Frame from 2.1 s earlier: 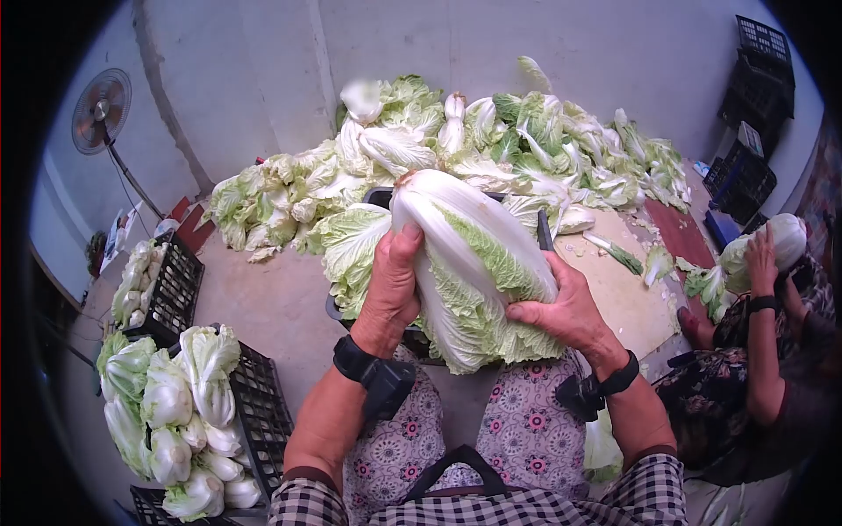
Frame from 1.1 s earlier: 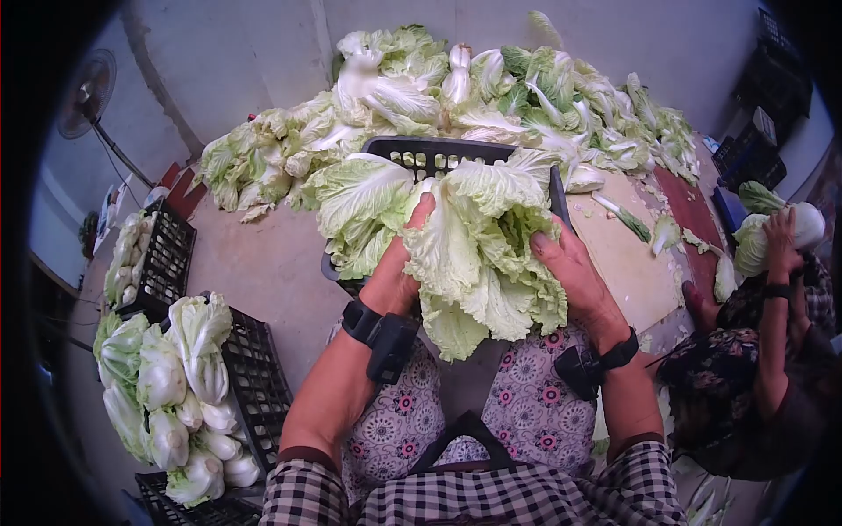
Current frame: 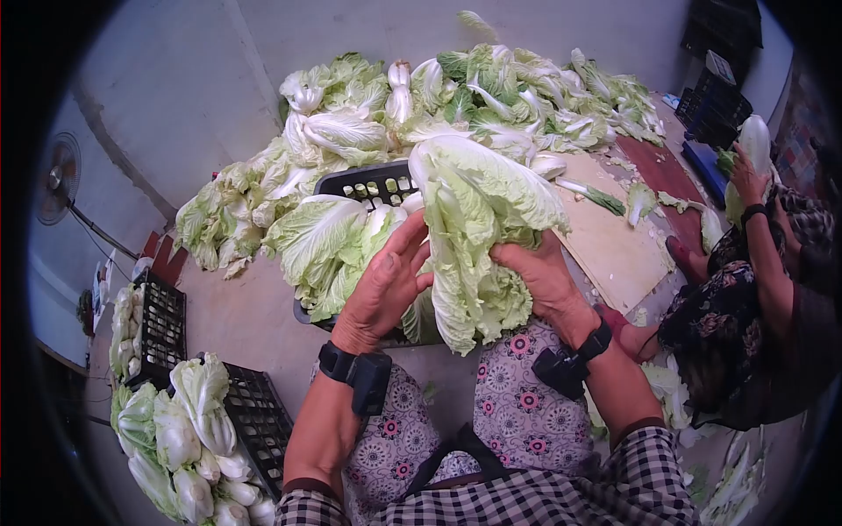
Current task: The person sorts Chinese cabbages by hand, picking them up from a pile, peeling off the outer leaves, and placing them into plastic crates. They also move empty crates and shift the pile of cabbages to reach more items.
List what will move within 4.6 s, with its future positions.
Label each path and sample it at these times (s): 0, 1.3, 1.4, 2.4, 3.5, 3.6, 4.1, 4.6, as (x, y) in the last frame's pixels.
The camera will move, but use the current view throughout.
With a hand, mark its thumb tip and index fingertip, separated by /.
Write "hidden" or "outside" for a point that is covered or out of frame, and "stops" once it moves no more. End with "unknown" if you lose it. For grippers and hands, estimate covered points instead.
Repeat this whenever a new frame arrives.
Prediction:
large pale green napa cabbage: (480, 234) (585, 237) (585, 237) hidden hidden hidden hidden hidden
napa cabbage with darker green leaves: hidden (447, 270) (447, 270) (440, 259) (391, 293) (390, 295) (411, 279) (408, 263)
left hand: (392, 252)/(424, 211) (392, 237)/(373, 227) (392, 236)/(373, 229) (410, 234)/(405, 217) (353, 234)/(387, 215) (351, 234)/(385, 218) (350, 235)/(382, 221) (365, 267)/(388, 220)
right hand: (494, 249)/(497, 208) (602, 215)/(601, 211) (585, 195)/(582, 189) (436, 250)/(438, 216) (411, 241)/(411, 226) (413, 241)/(413, 228) (467, 208)/(438, 205) (436, 272)/(429, 226)

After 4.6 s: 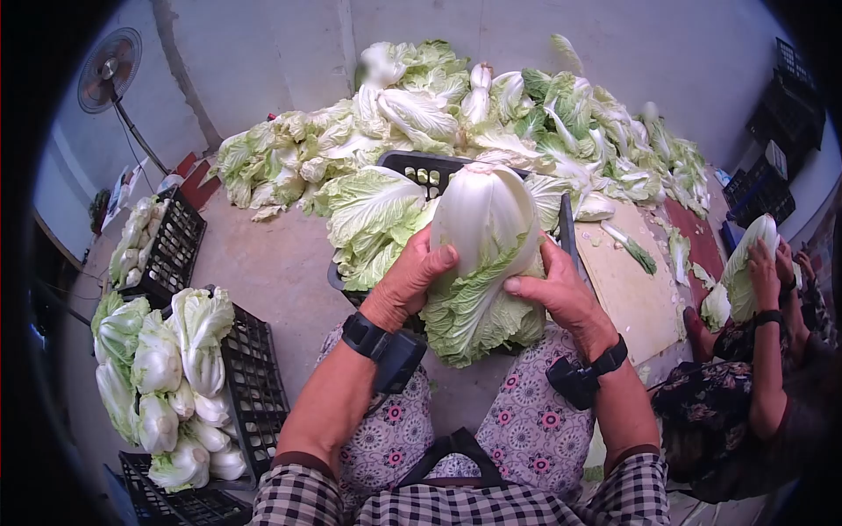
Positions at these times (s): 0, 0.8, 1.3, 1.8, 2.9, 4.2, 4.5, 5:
napa cabbage with darker green leaves: (482, 260) (479, 257) (472, 247) (622, 239) (632, 277) (632, 277) hidden hidden
napa cabbage with loose frilly leaves: (371, 212) (371, 212) (371, 212) (371, 212) (371, 212) (381, 212) (341, 189) (438, 258)
left hand: (457, 253)/(471, 214) (424, 214)/(458, 212) (431, 220)/(459, 209) (463, 233)/(469, 231) (489, 244)/(492, 245) (378, 216)/(366, 194) (333, 204)/(311, 188) (380, 285)/(409, 254)
right hand: (510, 277)/(509, 232) (531, 251)/(507, 235) (495, 285)/(489, 245) (622, 255)/(617, 240) (631, 286)/(630, 286) (565, 273)/(562, 263) (565, 275)/(562, 261) (610, 260)/(571, 172)

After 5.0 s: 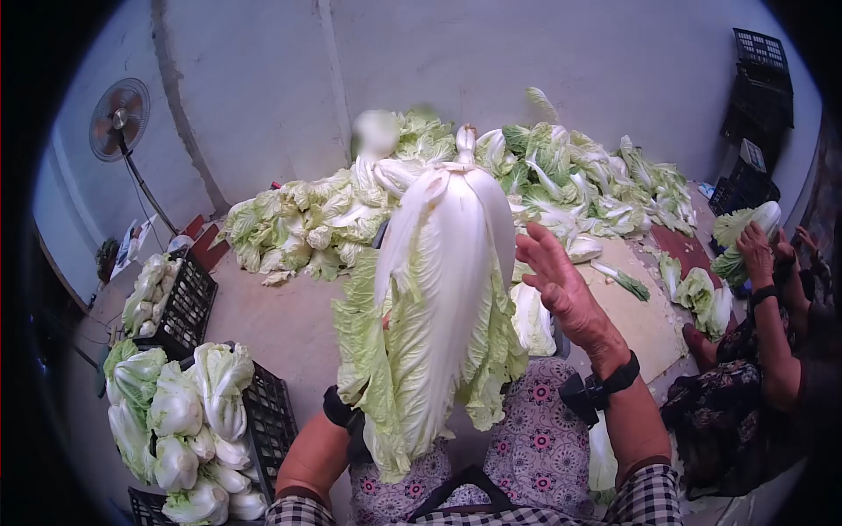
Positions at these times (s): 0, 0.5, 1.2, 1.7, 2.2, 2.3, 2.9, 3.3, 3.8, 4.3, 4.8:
napa cabbage with loose frilly leaves: (432, 309) (482, 314) (461, 327) (479, 316) (474, 307) (472, 306) (598, 287) (632, 320) (596, 309) (596, 309) hidden
slender whitish napa cabbage: (510, 253) (510, 253) (510, 253) (510, 253) (510, 253) (510, 253) (510, 253) (510, 253) (510, 253) (510, 253) (478, 253)
left hand: (388, 332)/(409, 308) (440, 322)/(448, 292) (447, 328)/(428, 288) (464, 324)/(435, 283) (462, 324)/(442, 288) (461, 323)/(445, 287) (473, 321)/(474, 314) (482, 318)/(482, 313) (485, 327)/(486, 321) (449, 356)/(455, 336) (413, 362)/(419, 337)
right hand: (553, 293)/(532, 228) (502, 327)/(497, 289) (472, 346)/(488, 297) (486, 332)/(493, 306) (472, 351)/(485, 298) (477, 349)/(485, 299) (610, 294)/(607, 279) (640, 319)/(644, 313) (611, 302)/(615, 296) (537, 259)/(538, 233) (505, 274)/(491, 245)

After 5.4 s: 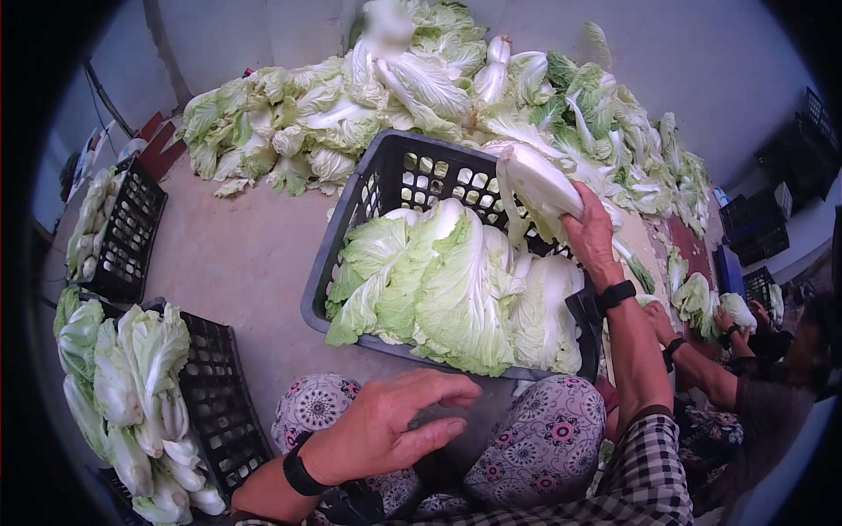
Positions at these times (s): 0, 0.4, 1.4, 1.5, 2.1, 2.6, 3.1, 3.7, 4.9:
slender whitish napa cabbage: (542, 191) (680, 284) (511, 498) (504, 456) (559, 428) (542, 425) (563, 425) (529, 422) (720, 301)
left hand: (461, 429)/(471, 394) (494, 425)/(502, 387) (473, 406)/(483, 347) (461, 374)/(476, 332) (505, 363)/(511, 322) (487, 359)/(485, 301) (510, 401)/(503, 308) (512, 382)/(494, 323) (522, 381)/(514, 345)
right hand: (567, 217)/(575, 183) (676, 293)/(696, 240) (566, 422)/(572, 324) (565, 458)/(597, 323) (585, 389)/(579, 360) (583, 379)/(569, 352) (566, 432)/(565, 325) (586, 431)/(561, 330) (719, 324)/(707, 296)

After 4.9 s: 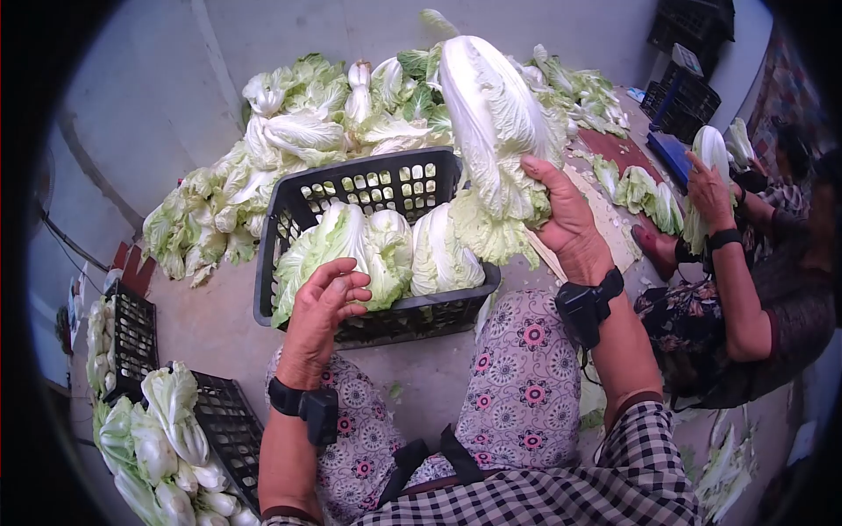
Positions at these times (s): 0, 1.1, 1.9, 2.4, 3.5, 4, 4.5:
slender whitish napa cabbage: (500, 142) (529, 219) (529, 219) (529, 219) hidden hidden hidden
large broad napa cabbage: (335, 246) (335, 246) (335, 246) (349, 259) (347, 226) (366, 365) (392, 307)
left hand: (343, 277)/(352, 265) (372, 277)/(380, 269) (266, 265)/(274, 255) (334, 257)/(322, 240) (337, 312)/(235, 207) (312, 395)/(289, 288) (351, 341)/(291, 231)
right hand: (526, 162)/(509, 150) (510, 190)/(511, 185) (353, 222)/(370, 211) (347, 240)/(353, 238) (365, 273)/(410, 162) (439, 382)/(429, 230) (449, 277)/(458, 182)

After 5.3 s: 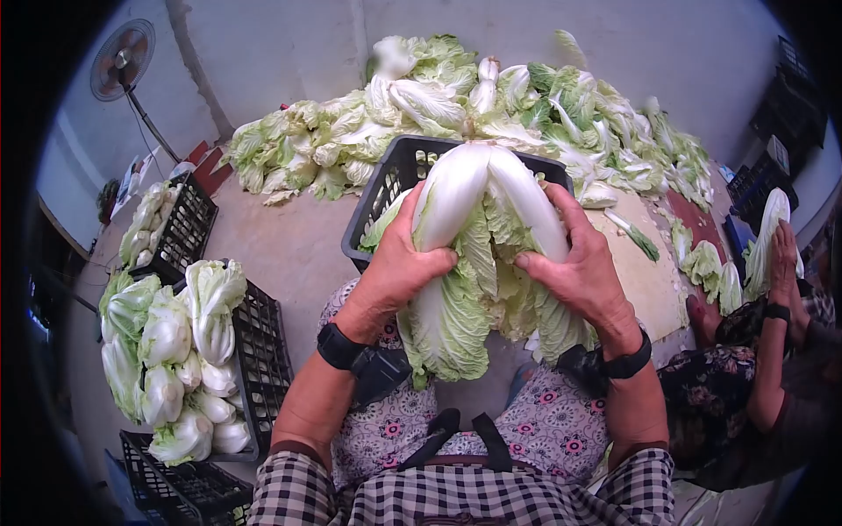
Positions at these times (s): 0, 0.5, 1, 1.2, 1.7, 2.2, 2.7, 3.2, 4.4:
large broad napa cabbage: (484, 260) (477, 230) (531, 217) (535, 221) (561, 202) (548, 194) (560, 211) (673, 237) (630, 279)
left hand: (451, 255)/(439, 182) (478, 210)/(437, 160) (512, 235)/(495, 191) (512, 221)/(498, 180) (547, 264)/(522, 194) (523, 246)/(508, 193) (504, 232)/(501, 201) (433, 304)/(443, 276) (452, 277)/(450, 260)
right hand: (521, 262)/(550, 182) (477, 317)/(495, 214) (542, 262)/(543, 211) (557, 262)/(537, 211) (557, 255)/(568, 209) (538, 260)/(559, 205) (588, 229)/(597, 194) (682, 240)/(684, 225) (638, 244)/(635, 241)

